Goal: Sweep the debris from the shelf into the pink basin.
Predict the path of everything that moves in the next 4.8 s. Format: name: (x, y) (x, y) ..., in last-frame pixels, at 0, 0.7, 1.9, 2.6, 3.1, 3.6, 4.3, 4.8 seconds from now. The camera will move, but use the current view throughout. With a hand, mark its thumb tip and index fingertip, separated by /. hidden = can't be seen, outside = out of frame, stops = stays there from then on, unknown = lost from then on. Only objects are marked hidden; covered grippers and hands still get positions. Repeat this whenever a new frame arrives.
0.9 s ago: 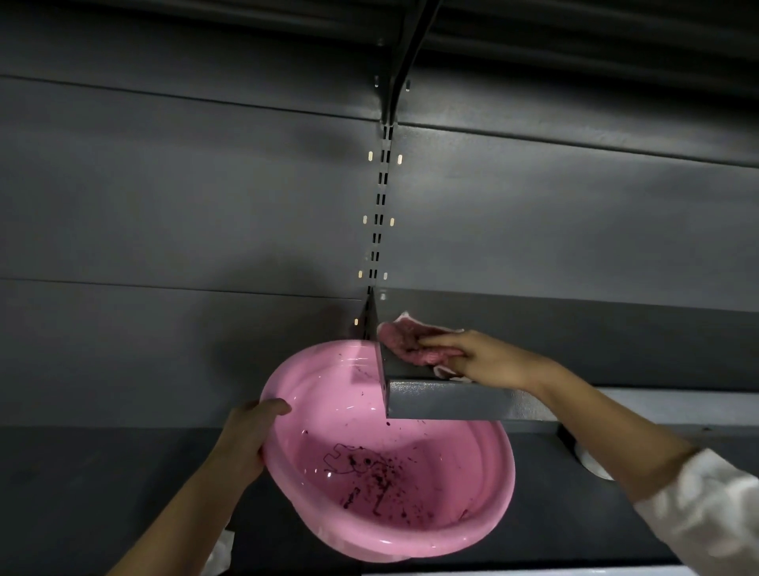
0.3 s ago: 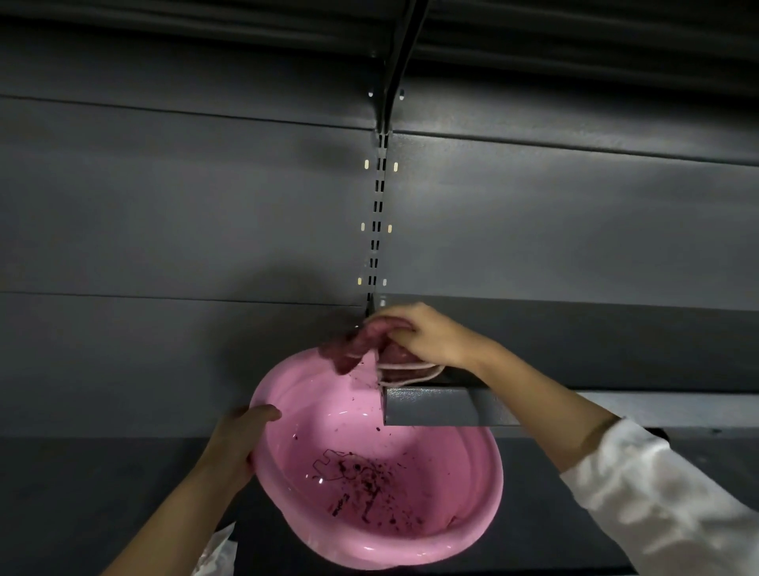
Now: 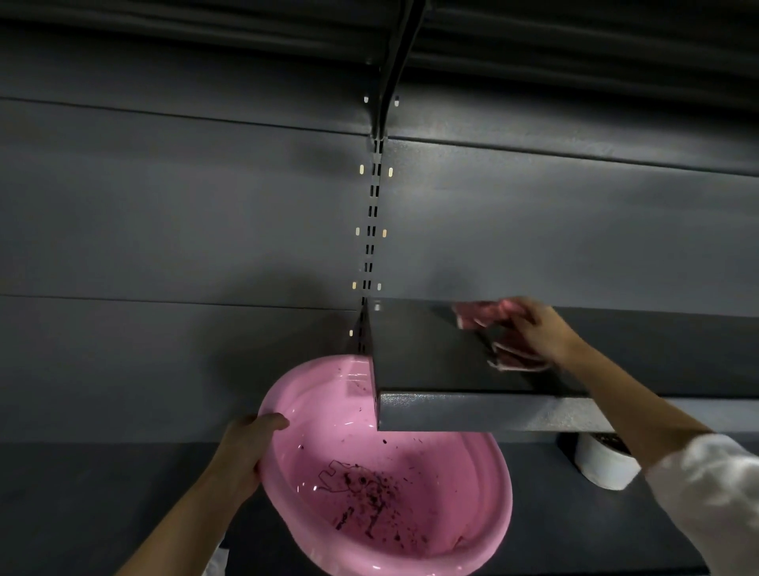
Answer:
pink plastic basin: (383, 472) (372, 473) (377, 468) (378, 468) (377, 478) (312, 475) (290, 493) (293, 499)
dark pink cleaning cloth: (503, 333) (352, 362) (549, 354) (359, 382) (448, 375) (285, 404) (302, 469) (289, 470)
left hand: (284, 428)/(284, 423) (275, 425)/(285, 426) (282, 425)/(291, 425) (284, 426)/(286, 421) (278, 435)/(281, 433) (213, 463)/(214, 458) (208, 500)/(213, 491) (202, 505)/(210, 501)
right hand: (509, 315)/(496, 308) (379, 350)/(345, 341) (552, 336)/(541, 345) (353, 359)/(369, 370) (463, 368)/(444, 371) (292, 373)/(284, 362) (299, 446)/(304, 440) (291, 467)/(301, 461)

